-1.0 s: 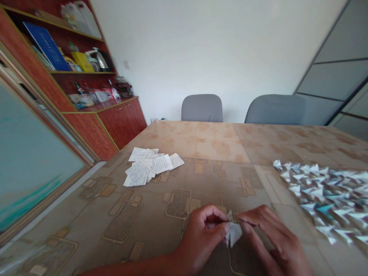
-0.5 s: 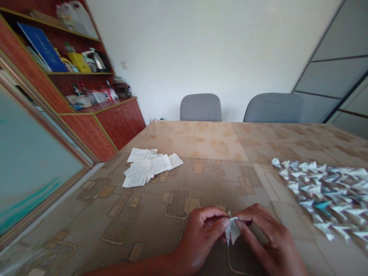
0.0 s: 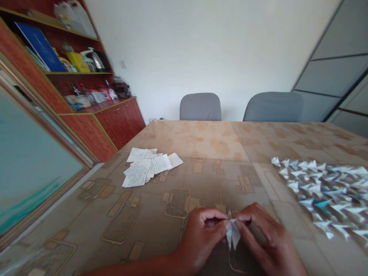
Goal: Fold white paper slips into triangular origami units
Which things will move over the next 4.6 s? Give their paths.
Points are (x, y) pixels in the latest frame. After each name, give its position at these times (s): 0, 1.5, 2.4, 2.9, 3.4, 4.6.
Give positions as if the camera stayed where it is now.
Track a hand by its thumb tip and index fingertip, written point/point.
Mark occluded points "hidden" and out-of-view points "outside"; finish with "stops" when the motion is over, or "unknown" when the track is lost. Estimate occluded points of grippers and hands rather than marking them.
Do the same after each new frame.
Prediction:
folded white paper slip: (232, 231) (231, 228) (229, 231) (231, 239) (230, 228) (231, 234)
left hand: (232, 222)/(233, 229) (231, 223)/(230, 225) (231, 223)/(227, 228) (234, 230)/(234, 238) (230, 220)/(228, 224) (232, 228)/(232, 232)

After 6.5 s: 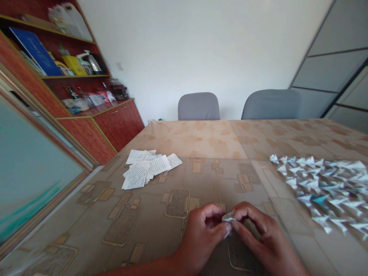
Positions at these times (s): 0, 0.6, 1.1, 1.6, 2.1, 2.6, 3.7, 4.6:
folded white paper slip: (229, 219) (232, 222) (226, 215) (230, 214) (233, 224) (238, 222) (231, 222) (228, 218)
left hand: (233, 226)/(229, 223) (235, 227)/(230, 234) (231, 216)/(227, 225) (235, 225)/(228, 232) (235, 231)/(230, 239) (241, 234)/(237, 225) (233, 216)/(226, 224) (230, 216)/(225, 223)
right hand: (233, 221)/(235, 230) (231, 224)/(235, 230) (237, 210)/(234, 224) (234, 217)/(233, 226) (234, 219)/(239, 231) (239, 209)/(244, 228) (232, 221)/(231, 231) (231, 223)/(235, 233)

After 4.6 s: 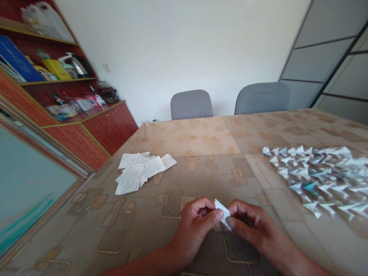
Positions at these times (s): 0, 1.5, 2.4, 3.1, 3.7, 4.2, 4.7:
folded white paper slip: (223, 214) (236, 219) (235, 219) (233, 220) (232, 220) (231, 223) (230, 225)
left hand: (224, 212)/(220, 218) (232, 233)/(235, 224) (232, 235)/(235, 229) (225, 233)/(228, 231) (234, 235)/(229, 217) (225, 223)/(219, 226) (231, 234)/(224, 228)
right hand: (226, 218)/(230, 228) (241, 212)/(243, 219) (241, 216)/(245, 221) (240, 211)/(244, 217) (243, 217)/(240, 216) (250, 228)/(233, 220) (236, 227)/(235, 227)

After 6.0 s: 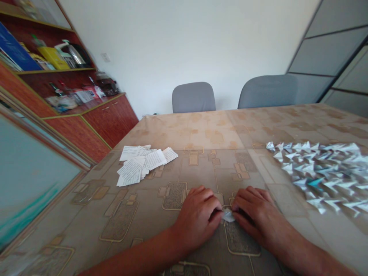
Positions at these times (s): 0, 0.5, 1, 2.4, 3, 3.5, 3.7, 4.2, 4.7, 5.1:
folded white paper slip: (228, 215) (229, 216) (227, 215) (228, 216) (229, 215) (225, 212) (226, 211) (229, 212) (228, 207) (229, 207)
left hand: (222, 212)/(219, 214) (221, 212)/(218, 212) (217, 208)/(216, 211) (222, 222)/(219, 221) (224, 221)/(220, 218) (227, 218)/(222, 215) (224, 212)/(224, 216) (225, 211)/(225, 217) (221, 206)/(220, 214) (226, 214)/(226, 214)
right hand: (235, 212)/(236, 218) (238, 210)/(236, 213) (239, 210)/(236, 215) (233, 217)/(238, 228) (239, 220)/(241, 225) (230, 211)/(233, 220) (232, 212)/(229, 219) (232, 211)/(236, 222) (237, 209)/(234, 212) (235, 206)/(239, 215)

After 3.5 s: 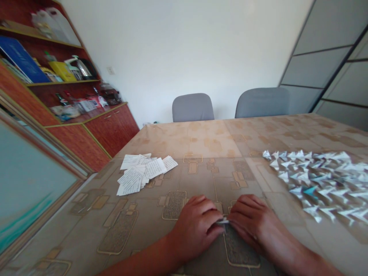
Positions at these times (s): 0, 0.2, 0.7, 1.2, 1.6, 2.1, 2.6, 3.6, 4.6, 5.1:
left hand: (226, 227)/(222, 225) (224, 221)/(224, 226) (224, 221)/(224, 227) (220, 215)/(219, 223) (226, 223)/(226, 224) (225, 224)/(225, 212) (223, 224)/(223, 218) (223, 222)/(225, 221) (227, 228)/(223, 224) (224, 223)/(223, 226)
right hand: (230, 220)/(233, 230) (231, 221)/(228, 229) (231, 221)/(236, 232) (236, 218)/(233, 222) (234, 215)/(238, 224) (234, 217)/(236, 224) (239, 215)/(237, 220) (237, 220)/(234, 219) (235, 227)/(233, 230) (233, 223)/(235, 231)

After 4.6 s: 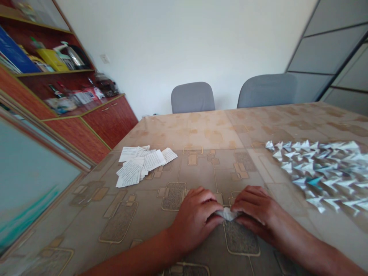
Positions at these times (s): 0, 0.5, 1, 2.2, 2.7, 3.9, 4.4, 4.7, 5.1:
folded white paper slip: (229, 214) (228, 213) (227, 214) (229, 212) (228, 209) (227, 208) (228, 204) (229, 208) (228, 208)
left hand: (226, 219)/(223, 215) (224, 214)/(222, 216) (224, 213)/(223, 215) (226, 215)/(228, 207) (225, 209)/(226, 212) (226, 214)/(228, 205) (223, 210)/(226, 202) (223, 206)/(222, 212) (225, 206)/(223, 208)
right hand: (235, 217)/(233, 220) (233, 213)/(235, 221) (233, 213)/(235, 221) (237, 206)/(237, 216) (236, 209)/(236, 216) (239, 213)/(235, 213) (239, 207)/(236, 214) (238, 207)/(231, 207) (236, 209)/(233, 212)

